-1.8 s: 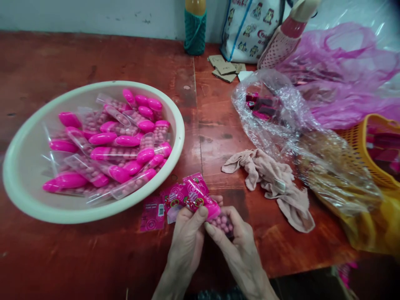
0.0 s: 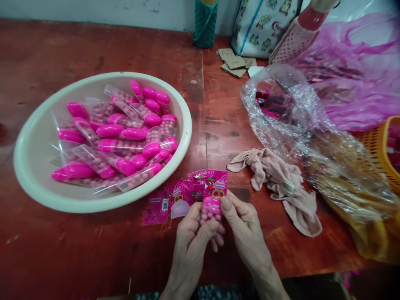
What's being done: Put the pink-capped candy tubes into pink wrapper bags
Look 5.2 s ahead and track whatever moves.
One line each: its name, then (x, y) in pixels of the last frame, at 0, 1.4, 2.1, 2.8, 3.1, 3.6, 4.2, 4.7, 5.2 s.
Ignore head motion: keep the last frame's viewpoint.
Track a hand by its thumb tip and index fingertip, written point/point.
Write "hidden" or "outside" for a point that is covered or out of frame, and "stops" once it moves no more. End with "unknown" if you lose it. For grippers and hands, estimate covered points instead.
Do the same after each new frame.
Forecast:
clear tube of pink candies: (211, 222) (212, 212) (211, 211) (217, 208) (219, 208) (220, 208) (215, 209) (212, 191) (215, 192)
pink tube cap: (212, 205) (215, 201) (210, 198) (211, 197) (212, 198) (213, 198) (193, 194) (202, 182) (199, 180)
pink printed wrapper bag: (216, 186) (218, 186) (203, 183) (204, 182) (203, 182) (206, 181) (184, 177) (190, 168) (186, 166)
left hand: (216, 216)/(218, 217) (215, 207)/(217, 207) (206, 190)/(214, 196) (208, 181)/(219, 184) (205, 181)/(215, 183) (210, 177)/(226, 185) (196, 177)/(204, 181) (197, 166)/(209, 172) (194, 161)/(202, 167)
right hand: (220, 202)/(209, 207) (217, 206)/(208, 202) (214, 207)/(207, 196) (212, 212)/(207, 200) (212, 215)/(208, 209) (212, 205)/(212, 219) (209, 209)/(204, 214) (208, 190)/(203, 190) (211, 190)/(211, 184)

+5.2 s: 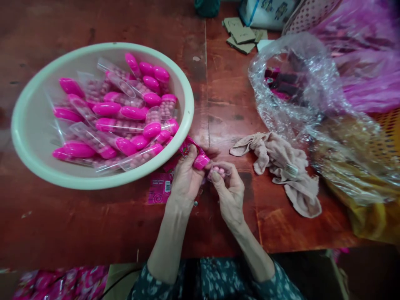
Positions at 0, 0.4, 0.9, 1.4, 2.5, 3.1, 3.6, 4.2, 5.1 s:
clear tube of pink candies: (217, 173) (216, 173) (222, 182) (213, 207) (214, 207) (204, 194) (205, 177) (206, 165) (204, 181)
pink tube cap: (201, 162) (199, 166) (182, 178) (175, 201) (176, 180) (178, 180) (187, 175) stops
pink printed wrapper bag: (188, 148) (187, 152) (172, 166) (166, 186) (174, 168) (175, 168) (179, 162) stops
left hand: (196, 143)/(205, 149) (190, 148)/(204, 152) (179, 159)/(190, 163) (180, 196)/(184, 188) (211, 205)/(217, 210) (174, 177)/(166, 171) (176, 179)/(182, 175) (184, 169)/(190, 168) (185, 194)/(184, 171)
right hand: (214, 172)/(213, 166) (206, 176)/(211, 169) (211, 184)/(215, 181) (204, 209)/(206, 205) (206, 208)/(204, 203) (198, 196)/(198, 193) (197, 181)/(198, 177) (198, 166)/(201, 162) (192, 181)/(196, 179)

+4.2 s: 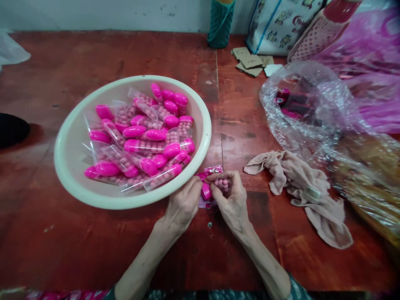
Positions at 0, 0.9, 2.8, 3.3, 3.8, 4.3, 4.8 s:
clear tube of pink candies: (223, 184) (224, 203) (192, 129) stops
pink tube cap: (206, 191) (206, 191) (206, 191) (207, 197) (206, 202) (206, 194) (206, 200)
pink printed wrapper bag: (202, 179) (202, 179) (202, 179) (221, 195) (214, 198) (223, 187) (230, 181)
left hand: (199, 188)/(206, 187) (204, 217)/(204, 192) (186, 214)/(200, 201) (203, 196)/(202, 194) (204, 197)/(201, 189) (206, 196)/(201, 186) (204, 200)/(202, 190)
right hand: (214, 185)/(217, 181) (210, 203)/(216, 201) (206, 202)/(203, 178) (214, 191)/(214, 198) (212, 198)/(212, 207) (216, 193)/(214, 192) (227, 187)/(223, 189)

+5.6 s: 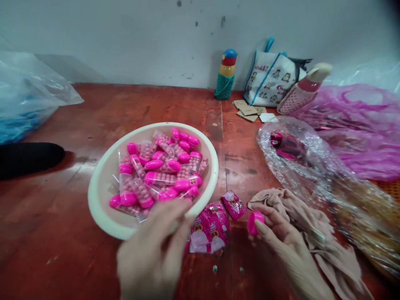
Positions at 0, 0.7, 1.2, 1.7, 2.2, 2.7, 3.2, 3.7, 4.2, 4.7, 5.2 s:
clear tube of pink candies: (202, 167) (201, 162) (218, 207) (220, 218) (227, 228) (232, 246) (227, 244) (222, 257) (199, 258) (169, 260) (169, 257)
pink tube cap: (255, 223) (245, 182) (238, 197) (233, 212) (239, 223) (238, 222) (230, 224) (224, 236) (199, 241) (174, 242) (174, 239)
pink printed wrapper bag: hidden hidden hidden hidden hidden hidden hidden hidden (211, 224) (201, 233) (215, 233)
left hand: (195, 214)/(197, 199) (208, 165)/(210, 163) (229, 215)/(232, 212) (232, 227)/(234, 231) (236, 236)/(239, 239) (236, 229)/(236, 209) (231, 234)/(229, 210) (228, 242)/(225, 231) (201, 248)/(198, 232) (176, 252)/(170, 232) (171, 254)/(168, 243)
right hand: (255, 223)/(250, 213) (247, 184)/(244, 176) (245, 200)/(226, 177) (243, 217)/(224, 196) (245, 228)/(230, 214) (219, 257)/(234, 207) (220, 257)/(225, 225) (222, 270)/(227, 256) (210, 265)/(213, 220) (203, 224)/(206, 222) (284, 212)/(287, 205)

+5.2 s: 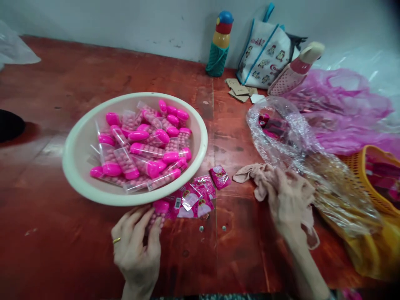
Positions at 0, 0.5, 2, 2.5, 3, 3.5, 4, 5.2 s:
pink printed wrapper bag: (201, 200) (191, 202) (208, 214) (203, 215) (200, 216) (197, 217) (201, 237) (108, 238)
left hand: (158, 219)/(155, 209) (166, 215)/(168, 207) (203, 202)/(206, 207) (207, 217)/(205, 215) (197, 226)/(193, 211) (190, 225)/(193, 216) (189, 225)/(190, 238) (102, 238)/(93, 236)
right hand: (262, 180)/(266, 176) (197, 197)/(198, 189) (221, 212)/(216, 229) (209, 219)/(208, 224) (210, 220)/(205, 238) (205, 222)/(203, 223) (203, 226)/(201, 235) (150, 222)/(165, 202)

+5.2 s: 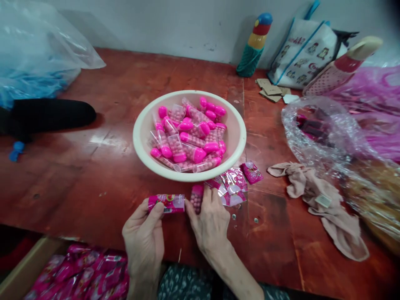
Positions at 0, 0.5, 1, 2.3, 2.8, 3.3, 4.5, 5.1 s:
clear tube of pink candies: (196, 201) (214, 222) (223, 220) (250, 216) (247, 222) (251, 221) (250, 215) (248, 208)
pink tube cap: (198, 189) (208, 208) (214, 208) (239, 208) (240, 211) (242, 212) (246, 205) (249, 200)
pink printed wrapper bag: (166, 203) (185, 205) (195, 199) (217, 194) (220, 197) (226, 197) (244, 193) (252, 189)
left hand: (163, 202)/(156, 199) (182, 201)/(179, 198) (203, 199)/(191, 185) (225, 204)/(220, 188) (237, 211)/(235, 196) (243, 213)/(248, 210) (252, 214)/(247, 216) (252, 213)/(252, 211)
right hand: (191, 199)/(203, 186) (202, 224)/(207, 199) (213, 225)/(213, 203) (238, 224)/(238, 198) (236, 229)/(231, 214) (234, 230)/(230, 215) (253, 201)/(239, 210) (252, 202)/(248, 203)

